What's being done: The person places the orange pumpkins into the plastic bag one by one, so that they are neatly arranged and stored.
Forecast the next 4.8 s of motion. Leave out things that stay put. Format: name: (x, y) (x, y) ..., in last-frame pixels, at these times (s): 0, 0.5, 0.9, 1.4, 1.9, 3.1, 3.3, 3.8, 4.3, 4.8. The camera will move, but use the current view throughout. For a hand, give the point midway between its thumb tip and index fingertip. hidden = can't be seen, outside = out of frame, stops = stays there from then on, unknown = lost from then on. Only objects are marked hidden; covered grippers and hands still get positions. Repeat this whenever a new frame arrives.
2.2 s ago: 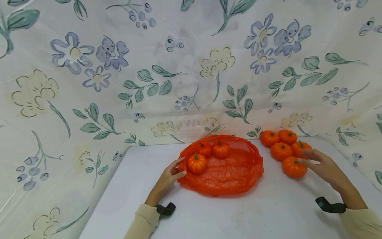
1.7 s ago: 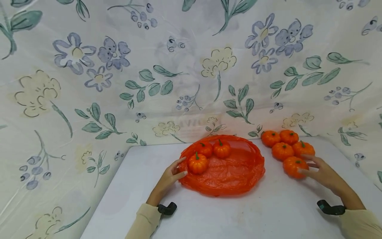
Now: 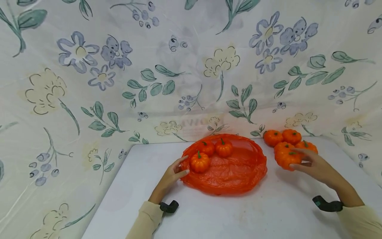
small orange pumpkin: (289, 159) (267, 153) (251, 152) (230, 158) (214, 169) (210, 176) stops
right hand: (278, 156) (256, 151) (240, 150) (221, 157) (204, 167) (200, 175) (200, 175) (201, 174) (212, 162) (256, 135)

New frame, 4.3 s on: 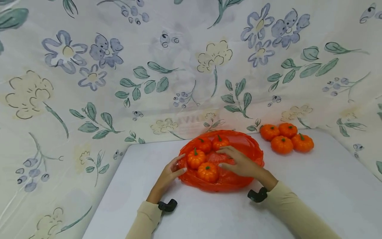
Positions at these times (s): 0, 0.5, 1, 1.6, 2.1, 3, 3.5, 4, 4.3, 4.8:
small orange pumpkin: (303, 143) (303, 143) (303, 143) (303, 143) (302, 143) (284, 132) (254, 134) (233, 143) (236, 146) (237, 147)
right hand: (208, 158) (251, 130) (287, 126) (291, 137) (293, 140) (274, 129) (246, 132) (224, 141) (226, 143) (229, 144)

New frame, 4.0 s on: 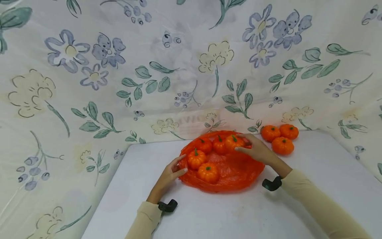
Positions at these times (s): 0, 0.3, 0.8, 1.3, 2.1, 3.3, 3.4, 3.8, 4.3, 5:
small orange pumpkin: (234, 143) (238, 147) (238, 148) (238, 147) (239, 146) stops
small orange pumpkin: (283, 146) (283, 146) (283, 146) (283, 146) (283, 146) (282, 146) (282, 146) (282, 145) (283, 146) (268, 136)
right hand: (225, 141) (227, 144) (230, 144) (231, 145) (235, 146) (274, 143) (274, 144) (273, 144) (273, 143) (258, 134)

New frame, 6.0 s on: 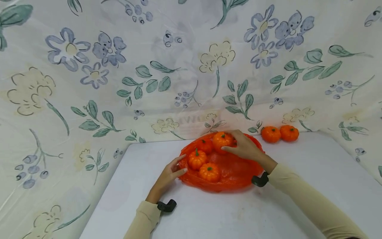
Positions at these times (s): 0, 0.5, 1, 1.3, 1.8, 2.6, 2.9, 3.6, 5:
small orange pumpkin: (223, 141) (214, 146) (214, 150) (214, 153) (215, 155) stops
right hand: (213, 140) (204, 145) (203, 149) (204, 152) (205, 154) (206, 157) (207, 156) (210, 150) (267, 121)

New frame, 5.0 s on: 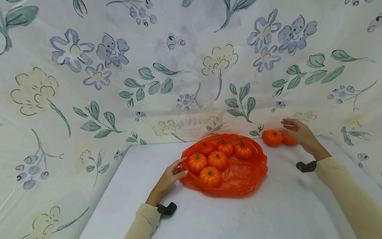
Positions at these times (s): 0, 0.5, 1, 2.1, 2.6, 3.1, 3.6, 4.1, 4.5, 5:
small orange pumpkin: (289, 139) (289, 139) (289, 139) (290, 138) (294, 140) (294, 136) (288, 138) (274, 139) (266, 142) (250, 152)
right hand: (269, 124) (281, 125) (285, 132) (281, 135) (285, 136) (285, 134) (279, 135) (264, 137) (255, 142) (239, 151)

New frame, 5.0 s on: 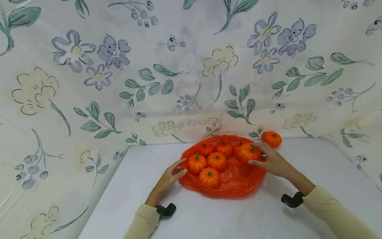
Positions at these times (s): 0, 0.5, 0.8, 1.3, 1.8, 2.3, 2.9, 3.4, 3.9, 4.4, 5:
small orange pumpkin: (249, 153) (243, 161) (243, 164) (243, 166) (242, 166) (240, 165) stops
right hand: (239, 152) (232, 159) (233, 162) (232, 164) (231, 165) (230, 164) (229, 163) (236, 161) (256, 142) (265, 137) (264, 138)

